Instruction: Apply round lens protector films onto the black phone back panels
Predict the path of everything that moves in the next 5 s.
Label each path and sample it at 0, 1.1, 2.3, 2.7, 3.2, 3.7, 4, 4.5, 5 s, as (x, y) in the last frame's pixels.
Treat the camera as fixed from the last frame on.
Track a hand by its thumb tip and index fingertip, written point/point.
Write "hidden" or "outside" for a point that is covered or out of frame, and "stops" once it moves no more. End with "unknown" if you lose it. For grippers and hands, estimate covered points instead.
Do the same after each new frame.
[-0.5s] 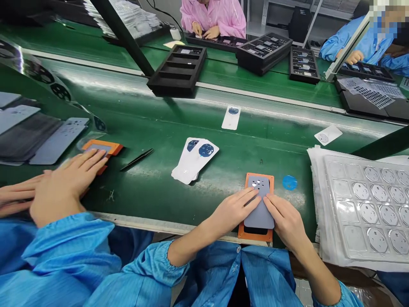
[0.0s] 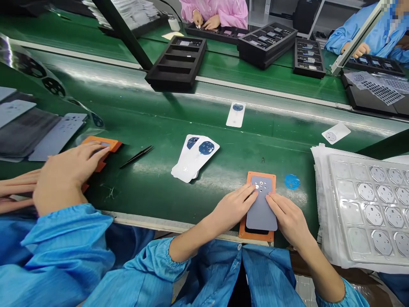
white phone back panel: (261, 203) (259, 203) (283, 183) (278, 176) (290, 170) (289, 156) (307, 134) stops
white phone back panel: (236, 114) (236, 114) (236, 114) (236, 114) (236, 114) (236, 114) (236, 114) (262, 116) (254, 111)
round white lens cover: hidden hidden (273, 188) (268, 182) (278, 175) (275, 163) (299, 134) stops
round blue film: (238, 107) (238, 107) (238, 107) (238, 107) (238, 107) (238, 107) (238, 107) (264, 107) (252, 100)
left hand: (250, 202)/(258, 194) (249, 209)/(256, 196) (276, 186)/(275, 178) (271, 184)/(273, 178) (279, 184)/(276, 180) (268, 170)/(267, 172) (253, 163)/(254, 166) (247, 159)/(250, 162) (242, 158)/(244, 151)
right hand: (275, 207)/(265, 197) (272, 213)/(263, 195) (285, 193)/(287, 186) (275, 189)/(286, 183) (287, 189)/(288, 185) (281, 171)/(283, 164) (276, 135)/(283, 135) (267, 122)/(276, 121) (263, 116)/(266, 114)

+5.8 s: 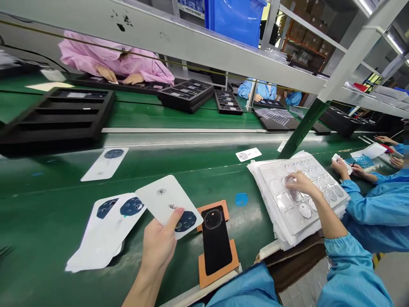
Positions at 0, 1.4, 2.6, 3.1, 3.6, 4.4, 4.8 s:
white phone back panel: hidden (151, 222) (180, 218) (188, 219) (200, 231) (211, 235) (210, 236)
round white lens cover: (291, 182) (207, 221) (210, 220) hidden hidden hidden hidden
round blue film: hidden (186, 217) (205, 205) (215, 207) (240, 198) stops
right hand: (288, 185)/(289, 179) (214, 222)/(209, 221) (215, 209)/(214, 210) (220, 207)/(219, 210) (232, 213)/(228, 205) (227, 227)/(215, 223) (230, 234)/(216, 224)

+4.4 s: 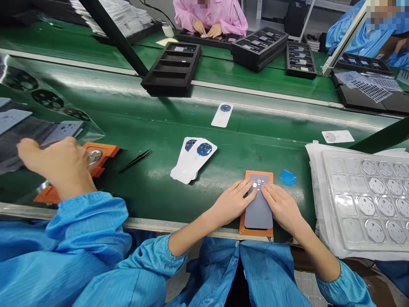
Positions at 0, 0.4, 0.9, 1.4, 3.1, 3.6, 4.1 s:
white phone back panel: (258, 202) (257, 201) (257, 206) (291, 184) (319, 137) stops
white phone back panel: (222, 114) (222, 114) (222, 114) (222, 114) (249, 114) (255, 113) (262, 112)
round white lens cover: hidden hidden hidden (277, 185) (309, 134) stops
round white lens cover: hidden hidden hidden hidden hidden (378, 207) (266, 184)
round blue film: (225, 107) (225, 107) (225, 107) (225, 107) (251, 107) (260, 106) (270, 106)
left hand: (248, 199)/(256, 191) (248, 202)/(256, 193) (248, 207)/(258, 189) (273, 186)/(271, 175) (254, 124)/(239, 112) unknown
right hand: (270, 199)/(260, 189) (271, 206)/(260, 191) (274, 206)/(262, 194) (289, 184)/(290, 181) (321, 200)/(319, 191) (365, 210)/(370, 201) (275, 189)/(265, 183)

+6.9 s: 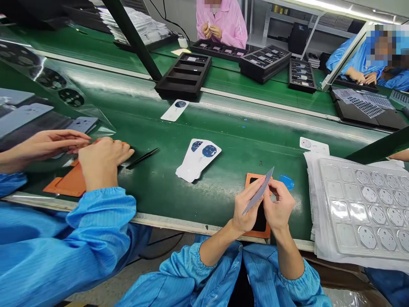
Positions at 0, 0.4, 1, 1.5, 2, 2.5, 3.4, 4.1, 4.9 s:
white phone back panel: (259, 190) (260, 191) (245, 183) (259, 203) (257, 207) (257, 207) (286, 186) (281, 185) (290, 178)
round white lens cover: hidden (257, 186) (257, 186) hidden hidden hidden (278, 188) (272, 185) (277, 183)
left hand: (261, 196)/(267, 179) (262, 196)/(267, 180) (248, 188)/(255, 179) (248, 199)/(260, 193) (248, 203)/(255, 194) (248, 207)/(255, 195) (272, 188)/(273, 180) (270, 194)/(273, 181) (280, 182)/(275, 181)
right hand: (267, 186)/(263, 184) (267, 184)/(264, 186) (298, 185)/(294, 181) (271, 204)/(261, 194) (270, 205)/(260, 192) (269, 212)/(260, 195) (288, 192)/(288, 189) (280, 190)/(282, 187) (285, 191)/(287, 184)

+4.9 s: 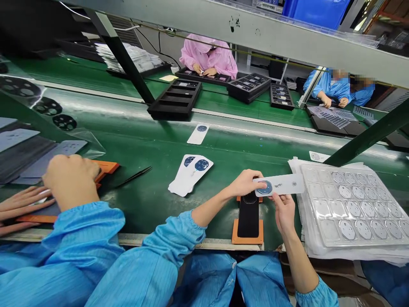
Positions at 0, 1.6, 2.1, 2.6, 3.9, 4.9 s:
white phone back panel: (279, 185) (295, 150) stops
white phone back panel: (198, 134) hidden hidden hidden (221, 185) (243, 193)
round white lens cover: (265, 187) hidden hidden hidden (285, 148) (285, 148)
round white lens cover: hidden hidden hidden (345, 191) (248, 194) (249, 195)
round blue film: (202, 128) hidden hidden hidden (234, 194) (261, 188)
right hand: (272, 194)/(275, 189) (347, 196)/(347, 189) (343, 192)/(347, 185) (347, 192)/(348, 185) (252, 203)/(247, 199) (252, 190)/(248, 191)

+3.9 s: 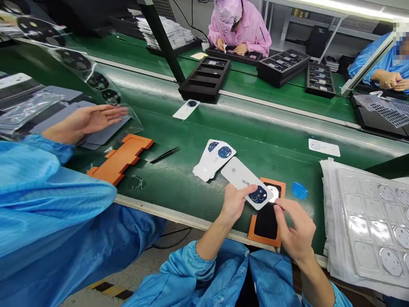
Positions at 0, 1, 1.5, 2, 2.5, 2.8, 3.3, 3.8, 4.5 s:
white phone back panel: (247, 182) (272, 198) (253, 177) (274, 209) (272, 208) (270, 209) (271, 210) (305, 199) (300, 193)
round white lens cover: (272, 194) (272, 195) (272, 195) hidden hidden hidden hidden (289, 193) (284, 190)
round blue film: (258, 194) (286, 189) (296, 187) (299, 189) (299, 189) (299, 189) (299, 189) hidden hidden
left hand: (258, 185)/(252, 180) (271, 205)/(275, 188) (250, 178)/(253, 172) (265, 209)/(276, 203) (261, 205)/(267, 197) (261, 207)/(267, 198) (260, 208)/(269, 199) (286, 193)/(283, 186) (285, 199)/(286, 182)
right hand: (277, 207)/(272, 202) (278, 191)/(274, 192) (301, 190)/(300, 193) (284, 214)/(275, 201) (282, 210)/(273, 200) (282, 211)/(273, 197) (283, 216)/(273, 202) (302, 203)/(301, 201) (295, 198)/(296, 197)

